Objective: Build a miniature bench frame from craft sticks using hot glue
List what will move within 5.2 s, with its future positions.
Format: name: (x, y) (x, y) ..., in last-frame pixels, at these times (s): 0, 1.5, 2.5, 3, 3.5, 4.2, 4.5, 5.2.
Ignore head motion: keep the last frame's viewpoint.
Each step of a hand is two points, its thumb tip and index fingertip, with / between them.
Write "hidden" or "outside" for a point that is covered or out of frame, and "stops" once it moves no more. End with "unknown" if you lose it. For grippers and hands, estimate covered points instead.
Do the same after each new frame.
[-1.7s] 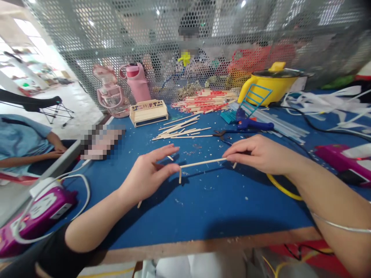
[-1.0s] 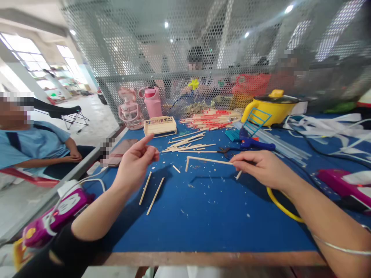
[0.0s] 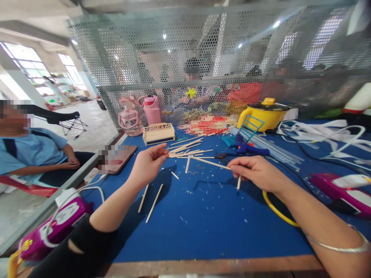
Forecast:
U-shaped wooden stick frame: (212, 163) (209, 169) (207, 170) (206, 171) (206, 172) (206, 171) (206, 172) (209, 168)
left hand: (170, 154)/(168, 147) (173, 170)/(168, 180) (186, 177)/(187, 177) (186, 177)/(187, 177) (186, 177)/(187, 177) (186, 177)/(186, 177) (186, 177)/(186, 178) (175, 164)/(182, 162)
right hand: (229, 168)/(227, 171) (227, 170)/(225, 171) (225, 172)/(224, 174) (225, 174)/(223, 176) (225, 174)/(223, 176) (224, 174)/(222, 177) (225, 174)/(223, 177) (227, 170)/(224, 174)

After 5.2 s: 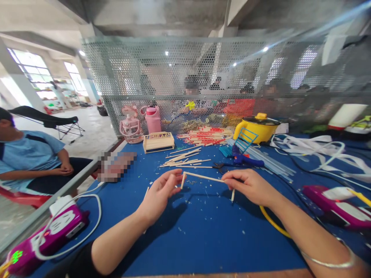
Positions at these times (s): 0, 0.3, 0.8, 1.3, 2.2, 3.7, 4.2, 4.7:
U-shaped wooden stick frame: (208, 178) (211, 181) (212, 176) (208, 167) (204, 174) (200, 178) stops
left hand: (175, 173)/(182, 171) (197, 175)/(198, 169) (202, 176)/(203, 178) (198, 169)/(196, 155) (185, 186)/(176, 164) (180, 181)/(181, 178) (180, 180)/(181, 178) (179, 179)/(176, 168)
right hand: (224, 180)/(221, 184) (224, 180)/(220, 183) (221, 180)/(215, 174) (214, 168)/(204, 164) (209, 177)/(200, 172) (208, 181)/(197, 177) (208, 181)/(197, 178) (207, 178)/(198, 175)

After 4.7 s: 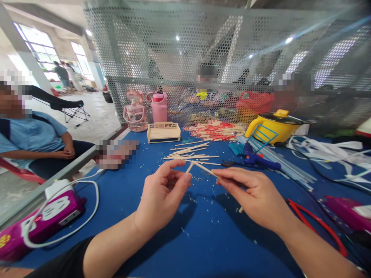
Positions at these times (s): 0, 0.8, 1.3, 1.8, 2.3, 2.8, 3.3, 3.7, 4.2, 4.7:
U-shaped wooden stick frame: (213, 175) (214, 192) (201, 204) (204, 223) (205, 233) stops
left hand: (188, 176)/(184, 163) (194, 172)/(195, 174) (196, 179)/(198, 183) (211, 195)/(208, 206) (212, 199)/(212, 208) stops
right hand: (221, 179)/(209, 173) (212, 191)/(206, 185) (217, 167)/(214, 171) (216, 184)/(213, 172) (215, 181)/(211, 182) (215, 182)/(212, 184) (214, 181)/(211, 184) (216, 184)/(212, 184) (217, 183)/(213, 185) (219, 181)/(215, 184)

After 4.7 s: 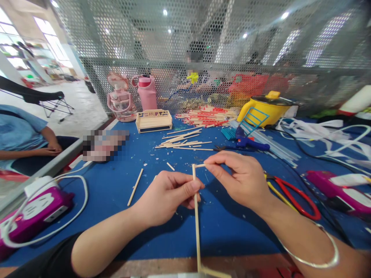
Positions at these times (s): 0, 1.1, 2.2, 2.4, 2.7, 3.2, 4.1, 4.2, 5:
U-shaped wooden stick frame: (197, 213) (187, 211) (187, 203) (189, 204) (190, 202) (189, 202) (191, 199) (197, 195) (194, 182)
left hand: (204, 183)/(204, 191) (199, 177)/(199, 184) (200, 177)/(195, 172) (200, 177)/(197, 173) (199, 180)/(198, 173) (198, 180)/(197, 174) (200, 183)/(202, 174) (204, 177)/(205, 168) (205, 152)/(206, 144)
right hand: (210, 165)/(206, 167) (209, 164)/(203, 152) (208, 164)/(203, 165) (209, 164)/(204, 164) (210, 165)/(203, 165) (211, 165)/(204, 165) (213, 167)/(207, 166) (219, 160)/(213, 159) (224, 144)/(218, 142)

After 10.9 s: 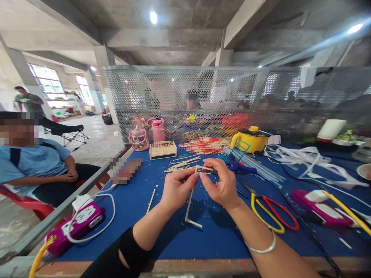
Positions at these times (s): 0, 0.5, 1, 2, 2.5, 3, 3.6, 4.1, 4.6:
right hand: (203, 174)/(204, 161) (203, 169)/(201, 168) stops

